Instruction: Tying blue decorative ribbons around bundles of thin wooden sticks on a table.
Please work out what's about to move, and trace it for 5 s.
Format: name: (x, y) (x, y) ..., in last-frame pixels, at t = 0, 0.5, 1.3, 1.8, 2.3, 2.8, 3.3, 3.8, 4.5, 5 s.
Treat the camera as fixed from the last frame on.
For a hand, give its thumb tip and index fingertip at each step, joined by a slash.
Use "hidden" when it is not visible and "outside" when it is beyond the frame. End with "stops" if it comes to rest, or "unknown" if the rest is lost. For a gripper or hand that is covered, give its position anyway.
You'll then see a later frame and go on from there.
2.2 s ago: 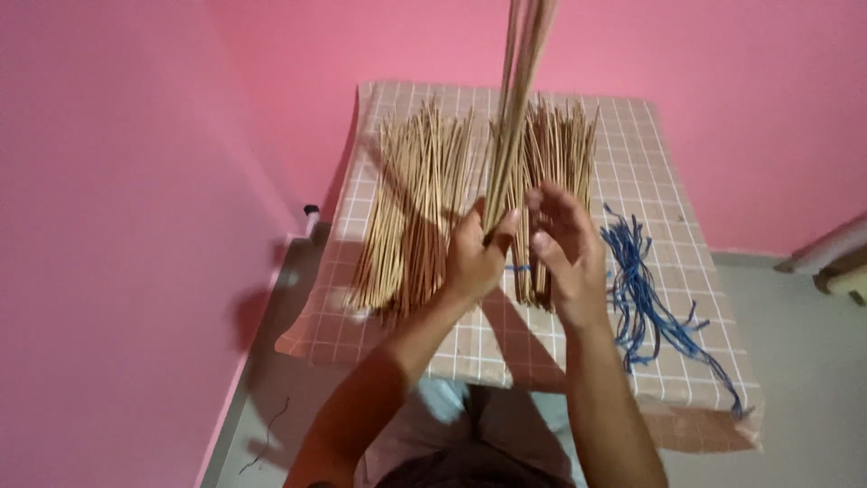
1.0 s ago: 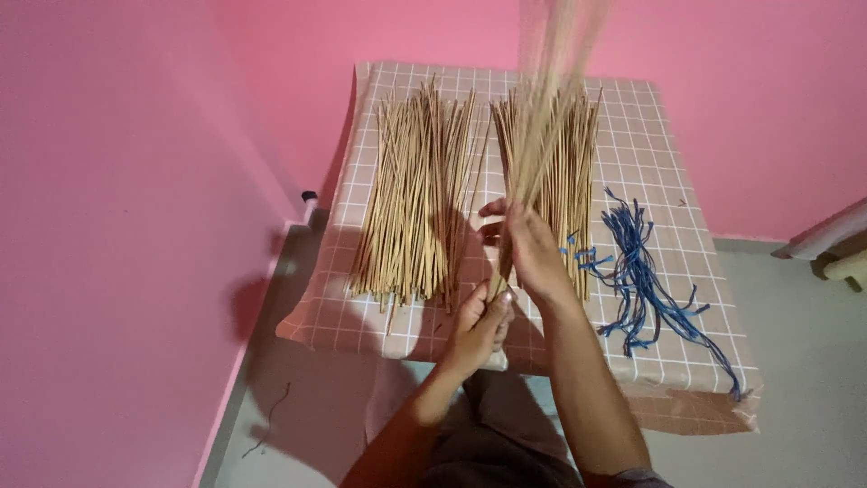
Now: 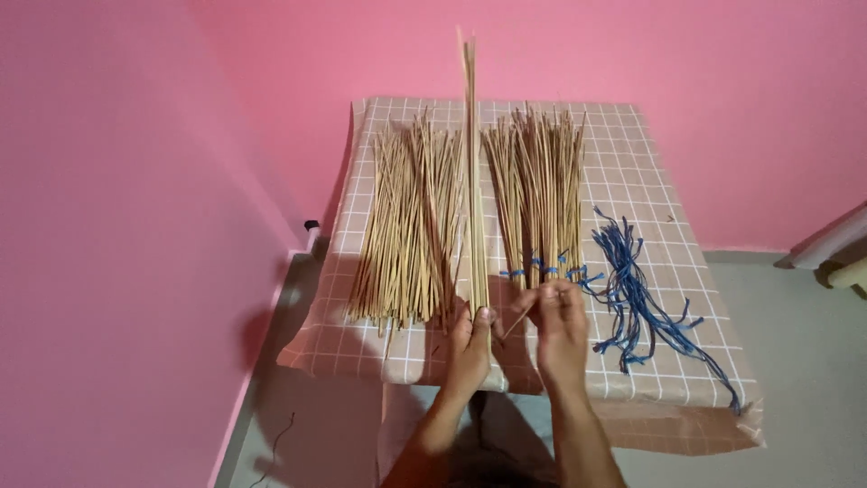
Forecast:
bundle of thin wooden sticks: (475, 210) (496, 213) (471, 225) (454, 230) (479, 208) (507, 209) (535, 204) (537, 201) (535, 198) (547, 199)
left hand: (488, 304)/(500, 315) (489, 315)/(498, 311) (485, 320)/(494, 311) (478, 309)/(489, 312) (495, 302)/(468, 274) (499, 307)/(496, 291) (490, 306)/(496, 298) (491, 311)/(498, 297) (475, 307)/(472, 301) (471, 306)/(477, 307)
right hand: (548, 293)/(537, 294) (503, 300)/(496, 299) (537, 286)/(522, 297) (524, 289)/(510, 295) (512, 284)/(504, 286) (506, 291)/(500, 287) (509, 292)/(501, 292) (508, 291)/(499, 297) (513, 286)/(506, 297) (515, 286)/(507, 296)

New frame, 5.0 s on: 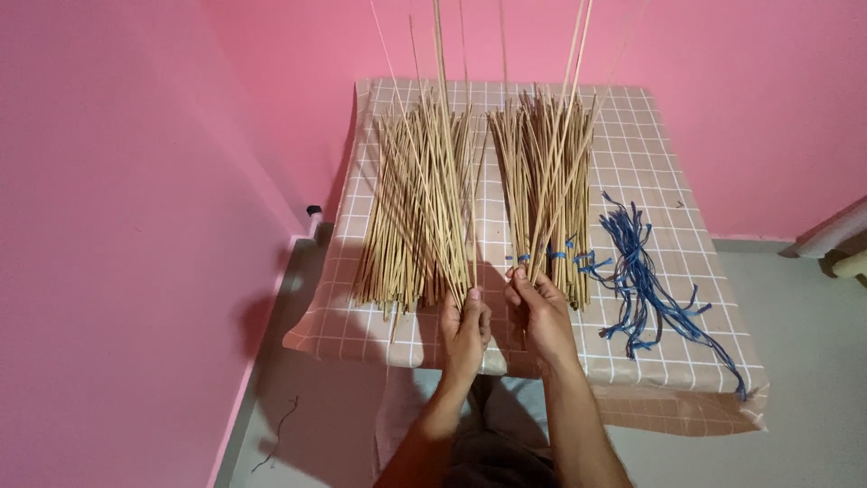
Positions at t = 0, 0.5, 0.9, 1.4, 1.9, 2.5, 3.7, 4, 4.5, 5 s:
bundle of thin wooden sticks: (553, 183) (553, 181) (566, 203) (567, 182) (542, 185) (579, 177) (548, 180) (565, 178) (562, 179) (567, 171)
left hand: (474, 292)/(480, 293) (479, 295)/(486, 297) (487, 298)/(491, 302) (483, 295)/(493, 301) (492, 304)/(478, 285) (495, 303)/(497, 303) (496, 306)/(495, 303) (472, 297)/(477, 288) (492, 303)/(498, 304) (477, 300)/(493, 306)
right hand: (519, 272)/(511, 282) (520, 268)/(513, 287) (525, 266)/(513, 281) (522, 271)/(511, 277) (506, 276)/(498, 278) (535, 265)/(523, 281) (503, 281)/(497, 282) (524, 267)/(511, 287) (498, 278)/(492, 277) (524, 268)/(513, 271)

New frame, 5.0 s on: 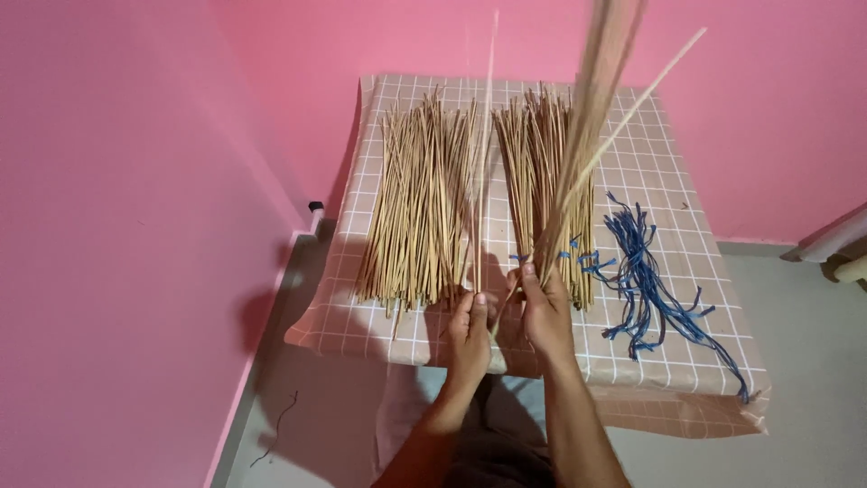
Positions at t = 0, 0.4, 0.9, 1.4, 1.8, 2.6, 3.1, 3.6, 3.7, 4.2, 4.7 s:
bundle of thin wooden sticks: (574, 169) (545, 172) (534, 173) (624, 155) (624, 173) (627, 164) (489, 172) (559, 161) (576, 162) (534, 174) (536, 183)
handful of thin wooden sticks: hidden hidden hidden (410, 209) (418, 196) (412, 169) (418, 194) (424, 218) (443, 219) (451, 196) (452, 198)
left hand: (481, 298)/(496, 304) (494, 304)/(501, 300) (485, 306)/(501, 304) (455, 249)/(416, 231) (449, 239)/(422, 211) (422, 215)/(412, 204) (427, 228)/(417, 214) (438, 245)/(449, 244) (452, 261)/(462, 258) (469, 245)/(476, 242) (464, 246)/(475, 241)
right hand: (529, 266)/(518, 269) (507, 278)/(500, 273) (504, 278)/(498, 277) (531, 255)/(526, 270) (509, 274)/(502, 279) (537, 274)/(527, 307) (485, 287)/(480, 287) (511, 276)/(504, 277) (509, 278)/(500, 280) (484, 294)/(481, 296) (504, 282)/(495, 285)

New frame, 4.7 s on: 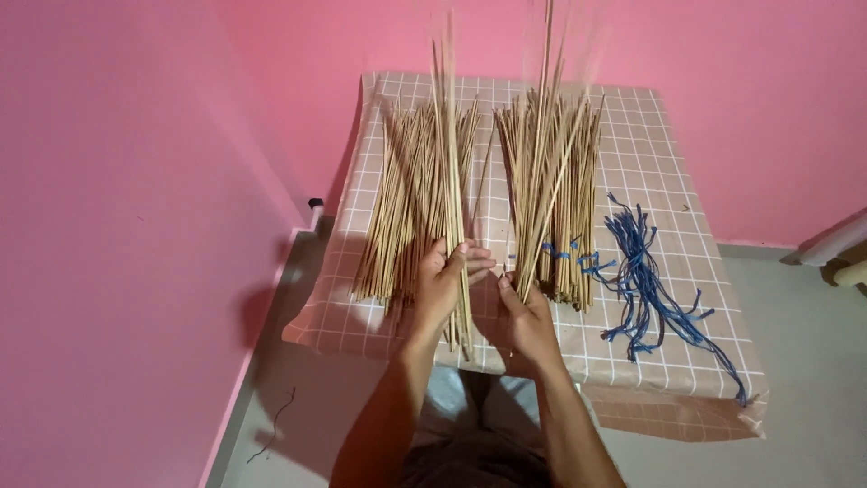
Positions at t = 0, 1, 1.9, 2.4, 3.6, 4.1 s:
bundle of thin wooden sticks: (538, 183) (541, 182) (523, 181) (561, 182) (527, 181) (553, 182)
left hand: (464, 246)/(476, 241) (478, 246)/(482, 235) (478, 242)/(461, 231) (473, 237)/(479, 231) (482, 243)/(485, 235) (472, 237)/(485, 234)
right hand: (504, 283)/(495, 285) (501, 283)/(493, 290) (490, 289)/(482, 299) (510, 278)/(498, 278) (486, 292)/(482, 292) (504, 280)/(490, 283)

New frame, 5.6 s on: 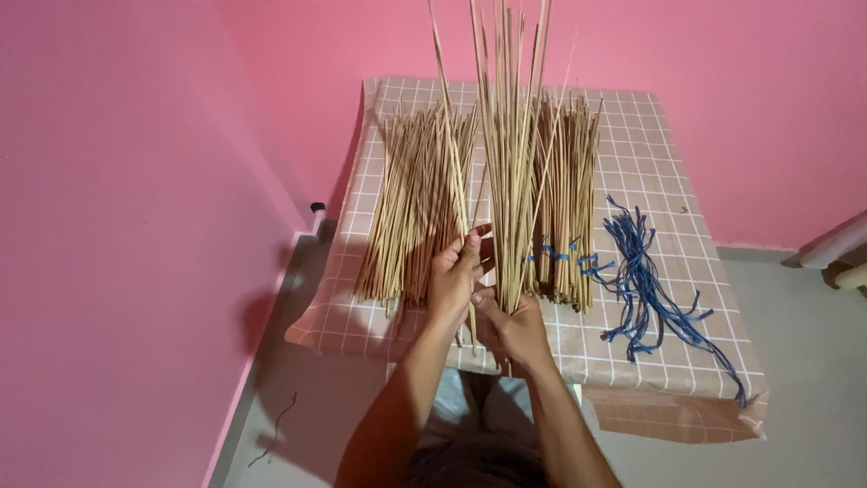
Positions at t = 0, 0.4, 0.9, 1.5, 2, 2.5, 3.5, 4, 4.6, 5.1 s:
bundle of thin wooden sticks: (512, 183) (516, 183) (552, 195) (544, 169) (631, 175) (605, 163) (537, 148) (576, 150) (577, 155) (487, 151)
handful of thin wooden sticks: (458, 190) (459, 189) (438, 189) hidden hidden hidden hidden hidden hidden hidden
left hand: (476, 234)/(490, 234) (464, 233)/(483, 242) (451, 230)/(474, 220) (477, 228)/(483, 216) (472, 247)/(467, 254) (465, 267)/(462, 271) (559, 236)/(556, 223) (578, 243)/(569, 231) (571, 242)/(560, 245) (527, 232)/(514, 268)
right hand: (480, 300)/(478, 303) (487, 296)/(482, 298) (514, 277)/(501, 287) (509, 275)/(503, 287) (505, 282)/(504, 292) (523, 262)/(508, 269) (494, 281)/(494, 262) (500, 268)/(503, 244) (489, 278)/(486, 268) (482, 294)/(480, 287)

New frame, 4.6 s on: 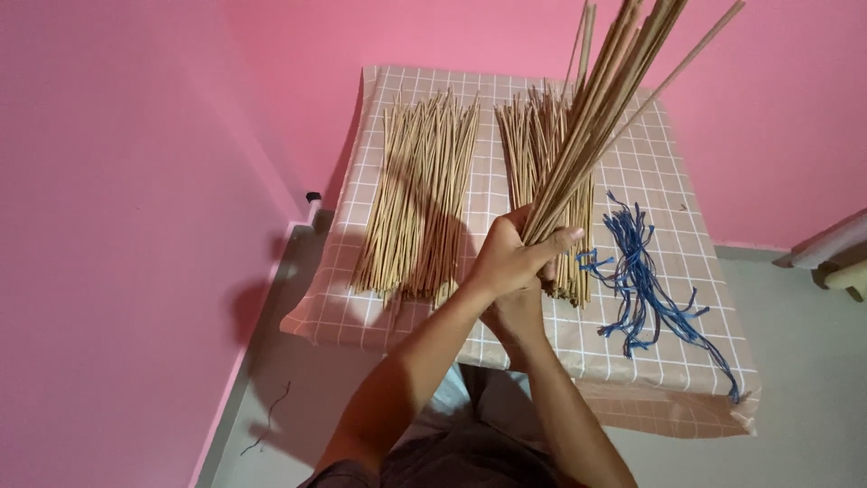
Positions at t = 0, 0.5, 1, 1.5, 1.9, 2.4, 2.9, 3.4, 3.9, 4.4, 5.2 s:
bundle of thin wooden sticks: (583, 149) (491, 143) (381, 153) (351, 187) (313, 188) (374, 189) (417, 223) (426, 216) (421, 218) (424, 210) (420, 222)
blue ribbon: hidden hidden hidden hidden hidden hidden hidden hidden (624, 239) (648, 183) (555, 212)
left hand: (574, 236)/(563, 240) (529, 225)/(515, 262) (458, 199)/(469, 244) (444, 210)/(456, 251) (421, 215)/(441, 261) (469, 244)/(411, 215) (502, 221)/(506, 211) (506, 232)/(505, 235) (510, 229)/(507, 205) (519, 230)/(535, 166) (500, 219)/(533, 197)
right hand: (489, 271)/(487, 261) (481, 287)/(479, 280) (485, 283)/(494, 275) (563, 261)/(517, 272) (475, 298)/(491, 267) (514, 245)/(526, 255) (544, 217)/(543, 216) (570, 269)/(578, 226) (624, 256)/(624, 247) (665, 165)/(660, 169) (574, 256)/(566, 250)

